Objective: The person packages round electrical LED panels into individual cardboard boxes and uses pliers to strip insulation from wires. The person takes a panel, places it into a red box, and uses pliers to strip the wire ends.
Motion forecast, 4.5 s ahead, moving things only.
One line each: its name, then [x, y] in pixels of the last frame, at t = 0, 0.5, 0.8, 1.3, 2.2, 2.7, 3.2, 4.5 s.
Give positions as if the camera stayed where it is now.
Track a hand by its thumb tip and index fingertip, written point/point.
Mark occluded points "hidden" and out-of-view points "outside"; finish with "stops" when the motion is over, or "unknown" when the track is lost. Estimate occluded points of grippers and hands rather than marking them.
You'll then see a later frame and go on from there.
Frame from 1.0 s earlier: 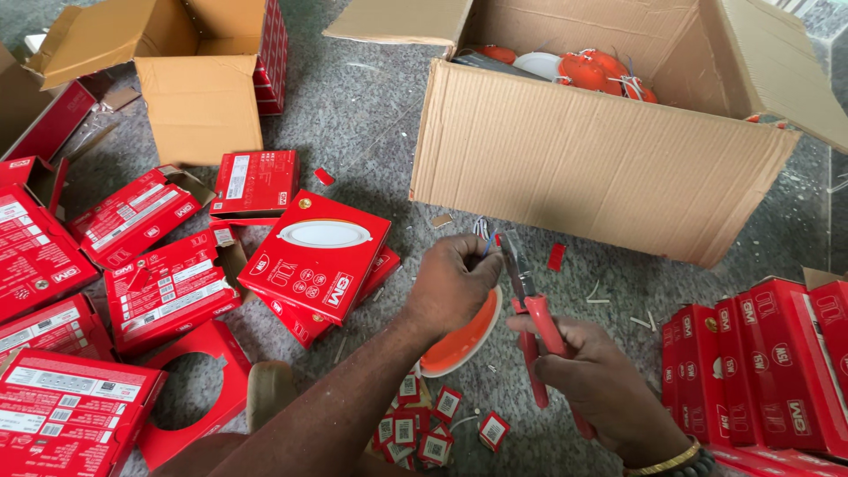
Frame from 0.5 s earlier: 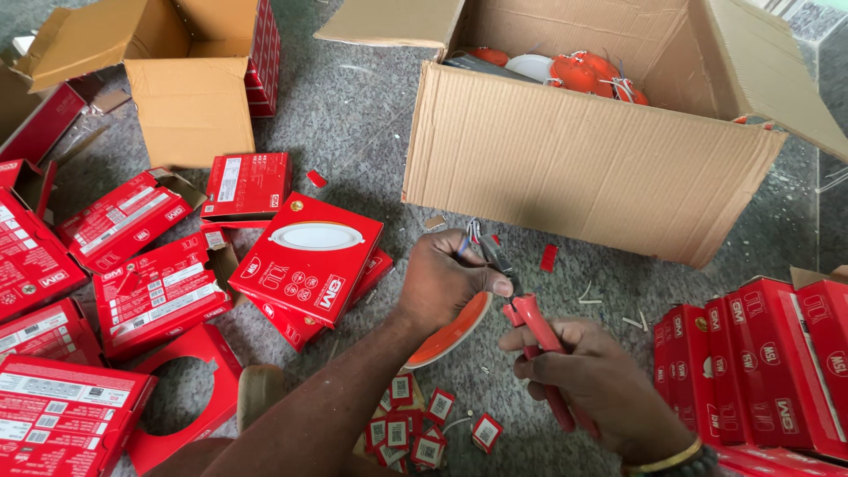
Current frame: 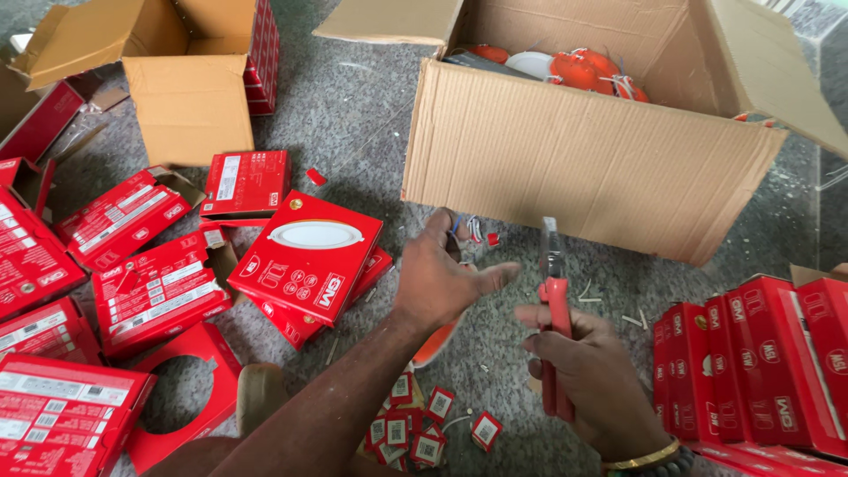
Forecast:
red-handled pliers: [555, 315] [540, 322] [533, 321] [528, 325] [531, 384] [525, 367] stops
round orange and white LED panel: [437, 339] [463, 322] [449, 341] [446, 337] [476, 318] [597, 120] hidden hidden
red GM LED panel box: [306, 254] [306, 254] [306, 254] [306, 254] [306, 254] [306, 254] [312, 249] [486, 229]
left hand: [506, 274]/[455, 259] [477, 247]/[485, 262] [490, 272]/[489, 279] [515, 303]/[465, 287] [491, 237]/[470, 254] [365, 264]/[292, 202] [365, 300]/[284, 227] [459, 272]/[477, 250]
right hand: [531, 337]/[518, 320] [538, 366]/[515, 321] [535, 368]/[510, 337] [527, 366]/[509, 344] [522, 306]/[520, 291] [634, 245]/[613, 210] [520, 300]/[510, 295] [530, 277]/[530, 271]

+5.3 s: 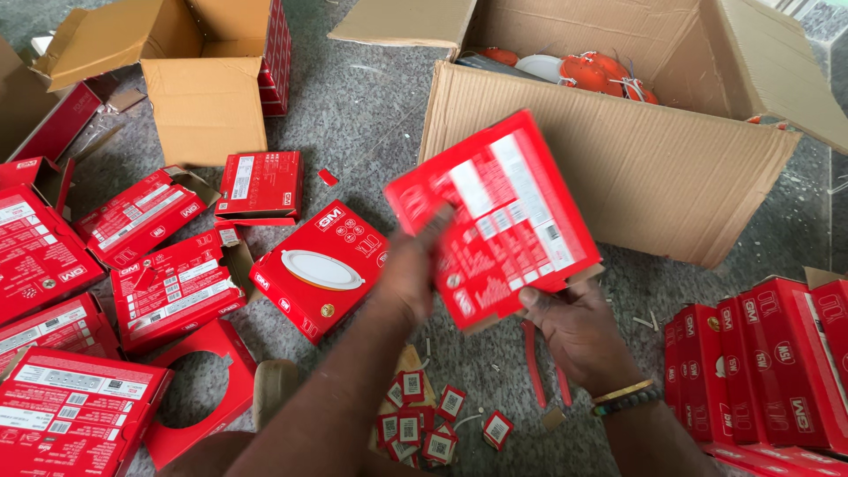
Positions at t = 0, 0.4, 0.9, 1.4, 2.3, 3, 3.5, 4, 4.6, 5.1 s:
red GM LED panel box: [493, 219] [520, 242] [491, 301] [447, 322] [413, 329] [493, 285] [499, 282] [501, 279] [495, 281] [506, 276]
left hand: [447, 211]/[455, 214] [491, 266]/[483, 229] [490, 295]/[495, 251] [479, 233]/[463, 256] [505, 270]/[457, 271] [492, 278]/[499, 251] [480, 277]/[488, 251] [480, 270]/[485, 244] [470, 238]/[468, 228] [473, 226]/[481, 229]
right hand: [533, 287]/[532, 258] [546, 280]/[577, 251] [499, 321]/[521, 292] [515, 300]/[515, 278] [482, 328]/[485, 317] [545, 304]/[536, 295] [548, 295]/[533, 284] [549, 288]/[539, 281] [550, 297]/[544, 283] [555, 287]/[555, 275]

